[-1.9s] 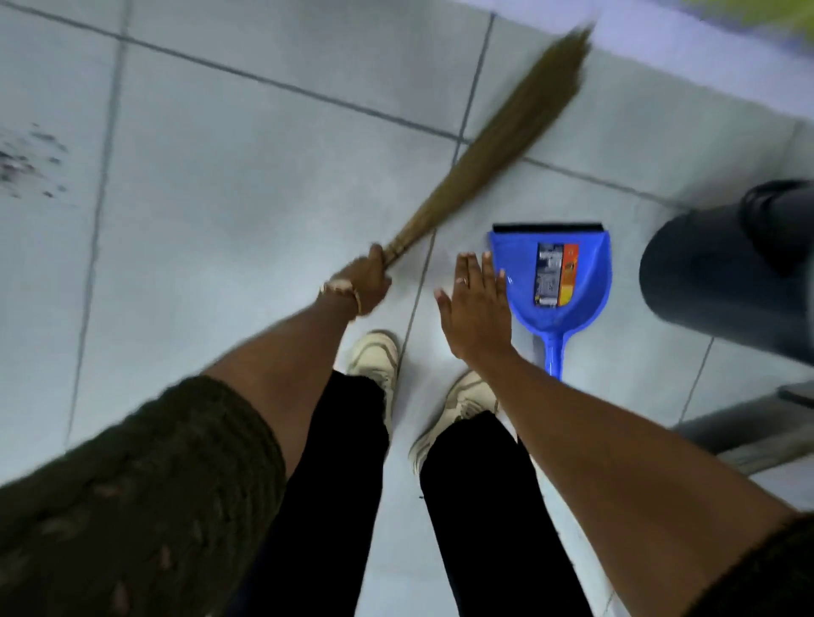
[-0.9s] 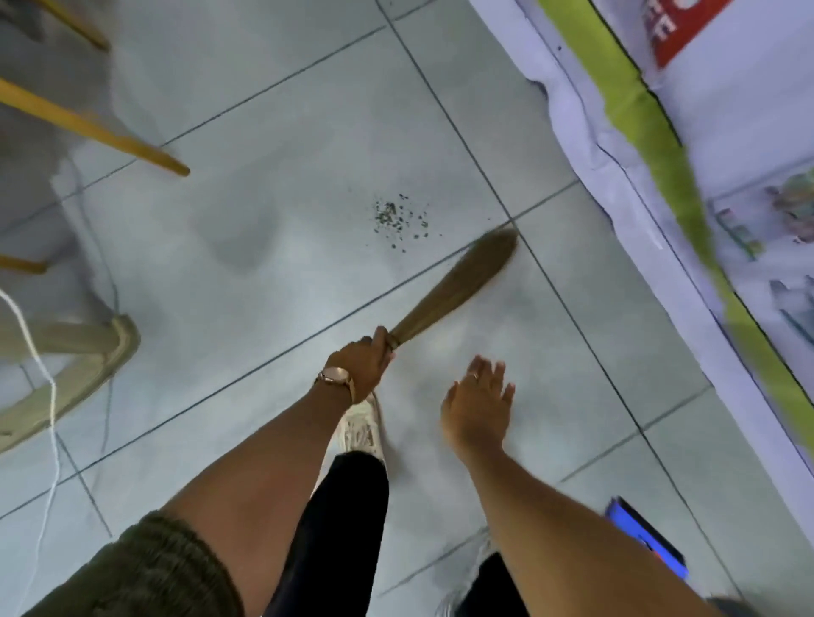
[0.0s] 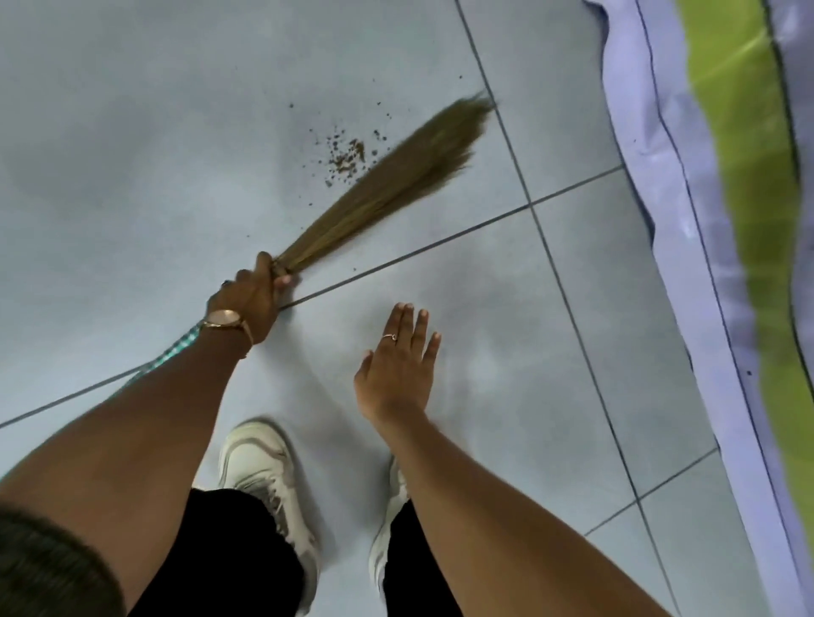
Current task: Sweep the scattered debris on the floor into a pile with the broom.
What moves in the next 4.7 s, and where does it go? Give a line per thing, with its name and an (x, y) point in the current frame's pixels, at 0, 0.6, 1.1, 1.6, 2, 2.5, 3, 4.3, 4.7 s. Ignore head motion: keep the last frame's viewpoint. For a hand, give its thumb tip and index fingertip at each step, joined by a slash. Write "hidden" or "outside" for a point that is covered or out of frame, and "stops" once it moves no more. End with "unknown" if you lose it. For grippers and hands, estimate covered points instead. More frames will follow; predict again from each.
grass broom with green patterned handle: (324, 233) (465, 230) (324, 177) (5, 149) (225, 242) outside (339, 146) (248, 389) (208, 364)
pile of brown debris crumbs: (347, 158) (347, 158) (326, 126) (336, 133) (354, 146) (350, 180) stops
left hand: (288, 275)/(266, 275) (430, 257)/(410, 250) (304, 244)/(283, 269) (37, 258)/(31, 239) (208, 332)/(197, 297) (307, 22)/outside (301, 241)/(306, 189) (190, 477)/(209, 402) (126, 418)/(170, 359)
right hand: (376, 346)/(407, 302) (449, 372)/(490, 327) (413, 368)/(455, 306) (343, 368)/(388, 288) (377, 378)/(409, 289) (400, 314)/(435, 241) (419, 359)/(457, 281) (408, 389)/(461, 327) (346, 452)/(389, 390)

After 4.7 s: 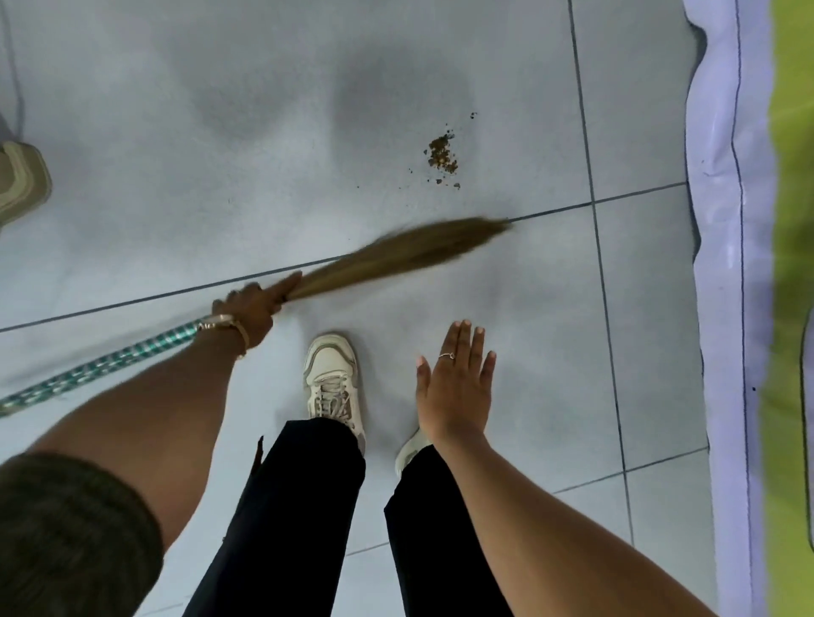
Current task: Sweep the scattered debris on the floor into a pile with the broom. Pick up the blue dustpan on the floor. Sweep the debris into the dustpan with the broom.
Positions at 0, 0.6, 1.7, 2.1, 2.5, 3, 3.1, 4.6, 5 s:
grass broom with green patterned handle: (337, 275) (417, 255) (573, 582) (631, 545) (594, 300) (345, 104) (340, 130) (413, 209) (432, 188)
blue plastic dustpan: outside outside (569, 606) (625, 595) (590, 390) (508, 226) (497, 217) (513, 229) (548, 234)
pile of brown debris crumbs: (441, 154) (441, 154) (441, 154) (441, 154) (441, 154) (441, 154) (441, 154) (501, 224) (520, 228)
left hand: (264, 304)/(296, 269) (343, 304)/(374, 255) (547, 576)/(537, 555) (592, 556)/(572, 531) (543, 342)/(543, 295) (306, 172)/(306, 114) (305, 187)/(302, 142) (360, 236)/(373, 205) (360, 244)/(373, 191)
right hand: (425, 355)/(460, 321) (450, 439)/(487, 410) outside outside (586, 474)/(600, 453) (530, 293)/(540, 278) (521, 287)/(531, 273) (539, 299)/(552, 287) (536, 320)/(553, 317)

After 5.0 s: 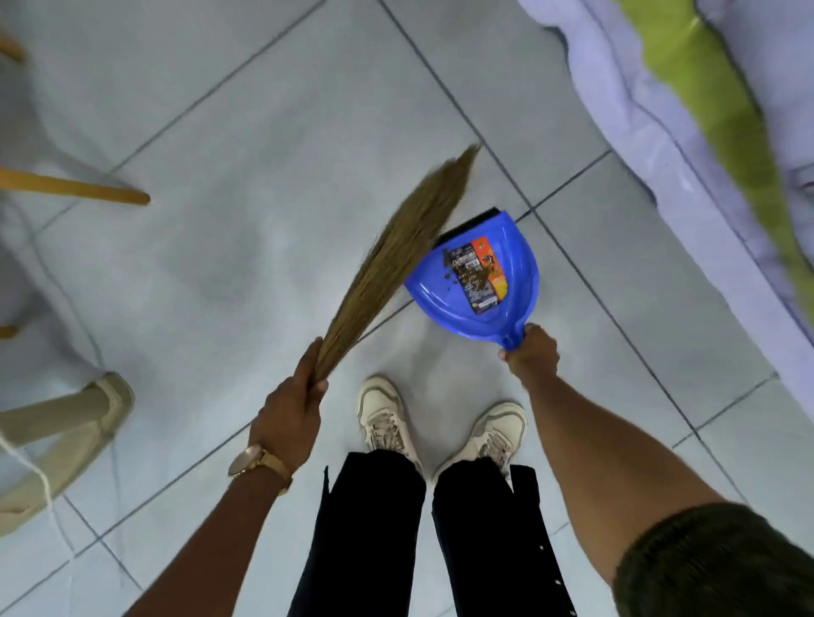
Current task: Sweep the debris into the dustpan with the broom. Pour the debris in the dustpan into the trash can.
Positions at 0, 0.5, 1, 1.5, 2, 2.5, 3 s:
grass broom with green patterned handle: (356, 312) (557, 287) hidden hidden hidden outside outside
blue plastic dustpan: (478, 280) (751, 551) hidden outside outside outside outside
pile of brown debris crumbs: (471, 268) (633, 413) outside outside hidden hidden hidden
left hand: (321, 378)/(316, 336) (428, 429)/(403, 248) unknown
right hand: (500, 353)/(517, 341) outside outside outside outside outside outside

